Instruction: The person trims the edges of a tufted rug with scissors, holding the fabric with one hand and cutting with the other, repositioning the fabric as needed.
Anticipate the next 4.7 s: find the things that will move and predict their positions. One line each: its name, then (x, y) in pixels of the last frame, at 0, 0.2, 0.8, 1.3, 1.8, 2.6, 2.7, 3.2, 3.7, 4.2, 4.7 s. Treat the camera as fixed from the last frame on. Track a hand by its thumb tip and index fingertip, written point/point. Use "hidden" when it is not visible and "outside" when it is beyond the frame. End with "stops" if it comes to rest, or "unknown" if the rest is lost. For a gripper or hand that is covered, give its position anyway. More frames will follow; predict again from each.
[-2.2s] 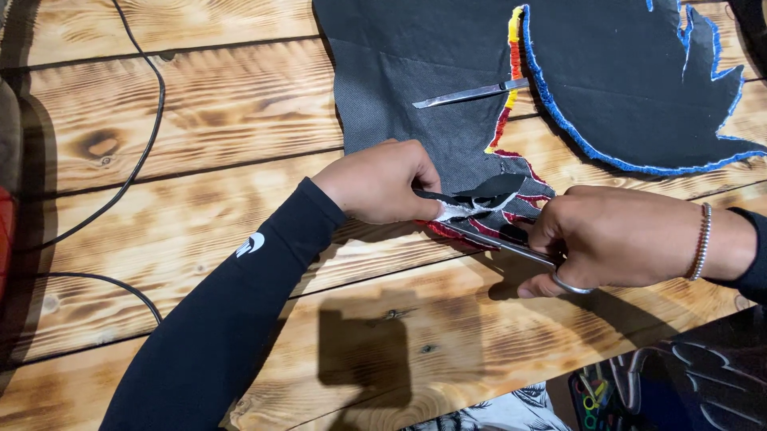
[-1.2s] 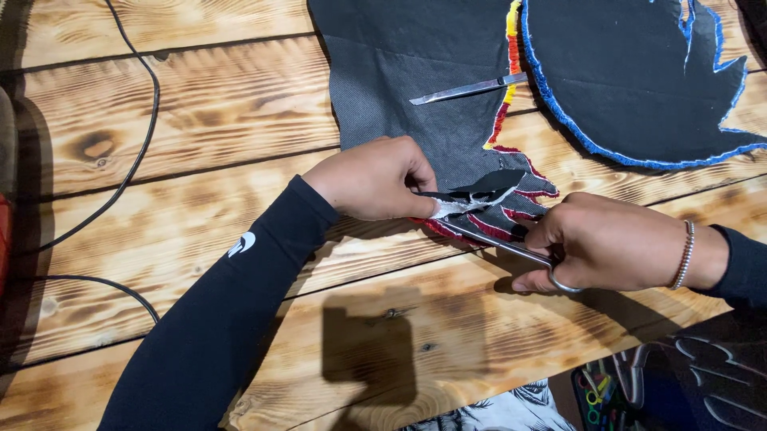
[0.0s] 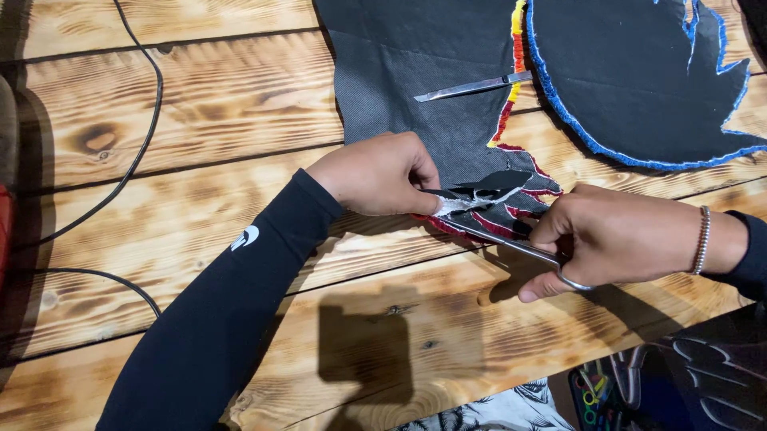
metal scissors: (509, 243) (508, 242) (518, 238) (528, 229) (532, 227) (534, 220) (536, 217) stops
black-backed tufted rug with colorful edges: (476, 117) (476, 118) (478, 117) (483, 117) (485, 118) (488, 117) stops
left hand: (438, 209)/(425, 209) (439, 210)/(428, 209) (444, 206)/(428, 208) (454, 206)/(444, 192) (459, 204)/(447, 190) (463, 202)/(456, 182) (465, 201)/(458, 183) (465, 202)/(459, 182) (467, 200)/(460, 182) (467, 201)/(459, 182) (460, 194)/(460, 190)
right hand: (531, 299)/(574, 283) (518, 301)/(561, 279) (539, 295)/(570, 286) (548, 280)/(579, 266) (554, 281)/(603, 271) (558, 272)/(614, 252) (560, 269)/(617, 252) (574, 253)/(591, 240) (565, 269)/(620, 249) (556, 268)/(594, 255) (566, 265)/(624, 243)

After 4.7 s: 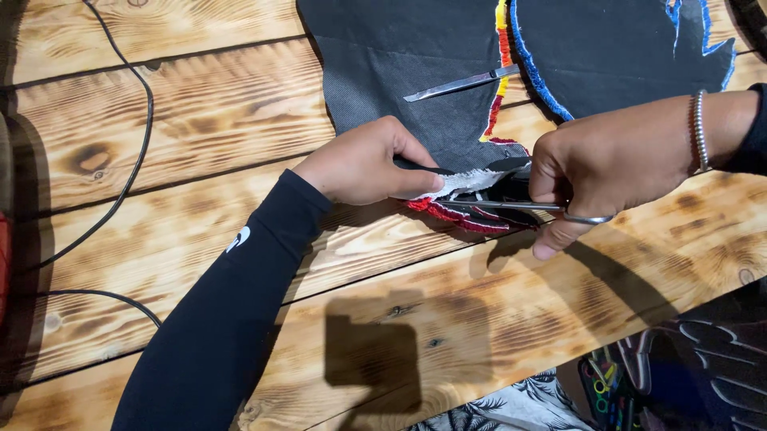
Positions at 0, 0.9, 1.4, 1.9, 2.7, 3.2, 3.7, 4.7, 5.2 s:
metal scissors: (520, 205) (509, 224) (499, 216) (494, 215) (488, 204) (485, 198) (486, 201) (483, 203) (475, 204)
left hand: (440, 188)/(441, 184) (420, 209)/(409, 207) (419, 206)/(410, 202) (417, 207)/(411, 204) (421, 201)/(414, 203) (421, 197)/(414, 201) (418, 200)/(408, 203) (404, 214)/(385, 218) (402, 210)/(382, 215)
right hand: (547, 252)/(602, 226) (538, 274)/(564, 241) (524, 256)/(530, 229) (526, 252)/(531, 224) (529, 232)/(533, 197) (532, 214)/(529, 183) (529, 228)/(532, 193) (526, 221)/(533, 200) (518, 216)/(523, 211)

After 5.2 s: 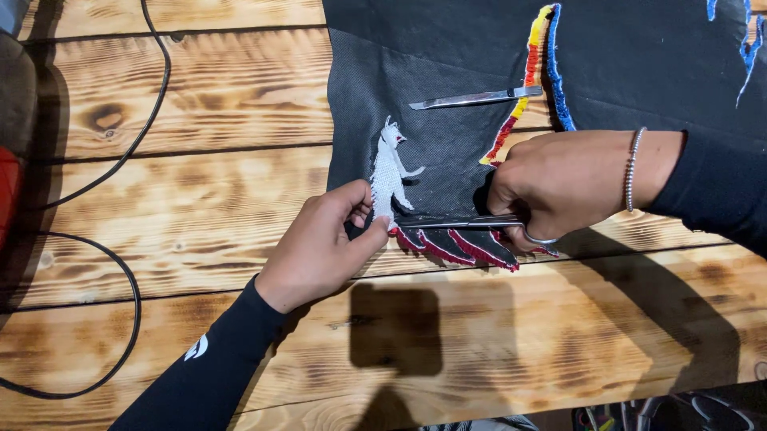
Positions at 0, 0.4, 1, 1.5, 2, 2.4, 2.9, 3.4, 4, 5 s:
metal scissors: (475, 221) (470, 224) (468, 226) (468, 230) (467, 234) (469, 234) (468, 237) (465, 238) (466, 239) (468, 244)
left hand: (391, 222)/(371, 222) (388, 220)/(370, 225) (387, 222)/(380, 220) (383, 223)/(389, 210) (385, 222)/(388, 212) (382, 222)/(390, 210) (383, 225)/(390, 208) stops
right hand: (519, 243)/(526, 237) (515, 244)/(522, 239) (511, 244)/(508, 247) (503, 257)/(509, 252) (499, 254)/(508, 244) (510, 254)/(508, 261) (499, 269)/(513, 255) (496, 265)/(513, 253) (495, 270)/(512, 260) (504, 274)/(524, 263)

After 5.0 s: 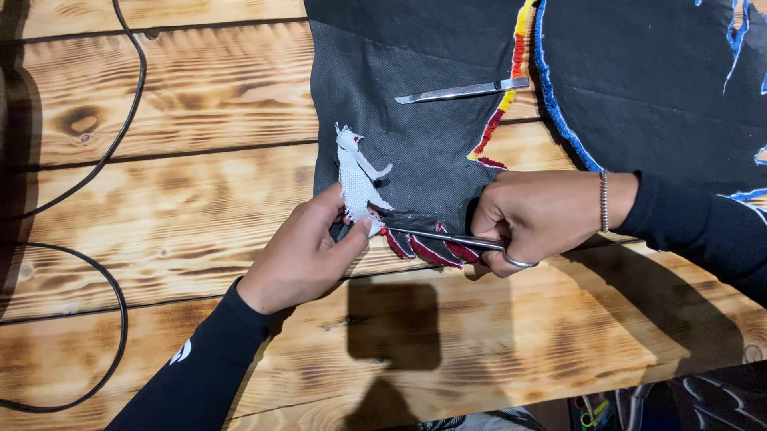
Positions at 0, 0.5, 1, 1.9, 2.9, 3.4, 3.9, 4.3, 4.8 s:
metal scissors: (460, 239) (465, 239) (463, 238) (464, 232) (468, 229) (470, 226) stops
left hand: (370, 224)/(378, 202) (372, 221)/(382, 204) (373, 221)/(382, 191) (375, 216)/(372, 206) (377, 213)/(362, 209) stops
right hand: (497, 270)/(516, 257) (499, 268)/(537, 251) (494, 264)/(523, 247) (492, 264)/(534, 237) (504, 261)/(533, 236) (502, 258)/(538, 230) (504, 255)/(521, 247) (500, 254)/(534, 230) (499, 250)/(536, 228)

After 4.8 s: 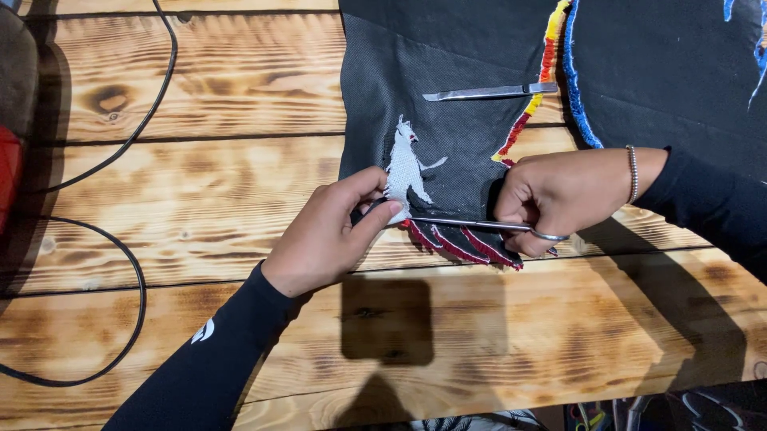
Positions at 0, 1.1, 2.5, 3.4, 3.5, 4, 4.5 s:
left hand: (399, 204)/(383, 202) (399, 203)/(376, 204) (404, 203)/(400, 195) (407, 199)/(402, 194) (408, 199)/(403, 194) (408, 199)/(406, 192) (413, 197)/(410, 190)
right hand: (516, 254)/(555, 235) (522, 249)/(532, 249) (524, 247)/(541, 240) (521, 258)/(557, 244) (520, 256)/(551, 239) (516, 267)/(560, 242) (520, 264)/(556, 250)

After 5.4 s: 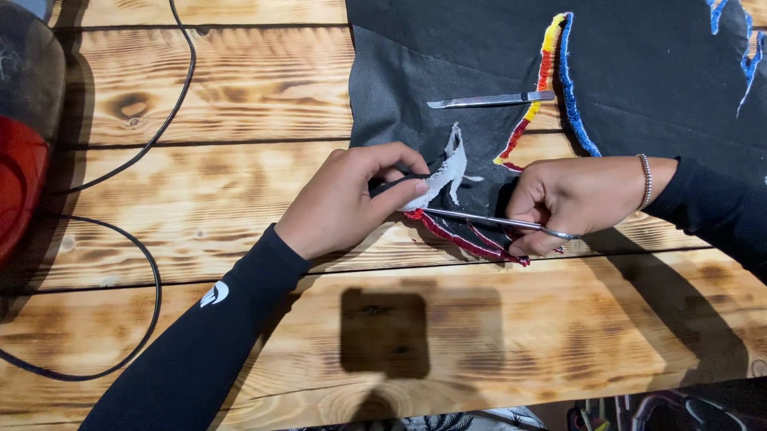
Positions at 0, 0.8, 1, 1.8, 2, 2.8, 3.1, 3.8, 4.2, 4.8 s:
left hand: (423, 190)/(422, 176) (415, 202)/(410, 193) (416, 202)/(412, 194) (422, 206)/(416, 196) (424, 205)/(420, 193) (422, 207)/(419, 197) (423, 209)/(420, 198) (427, 209)/(420, 197) (424, 205)/(420, 199) (422, 204)/(418, 197)
right hand: (517, 258)/(561, 246) (520, 273)/(565, 254) (523, 273)/(567, 252) (520, 270)/(556, 251) (520, 268)/(564, 246) (524, 267)/(570, 228) (521, 267)/(574, 229) (526, 274)/(569, 243) (528, 273)/(569, 241) (530, 273)/(574, 238)

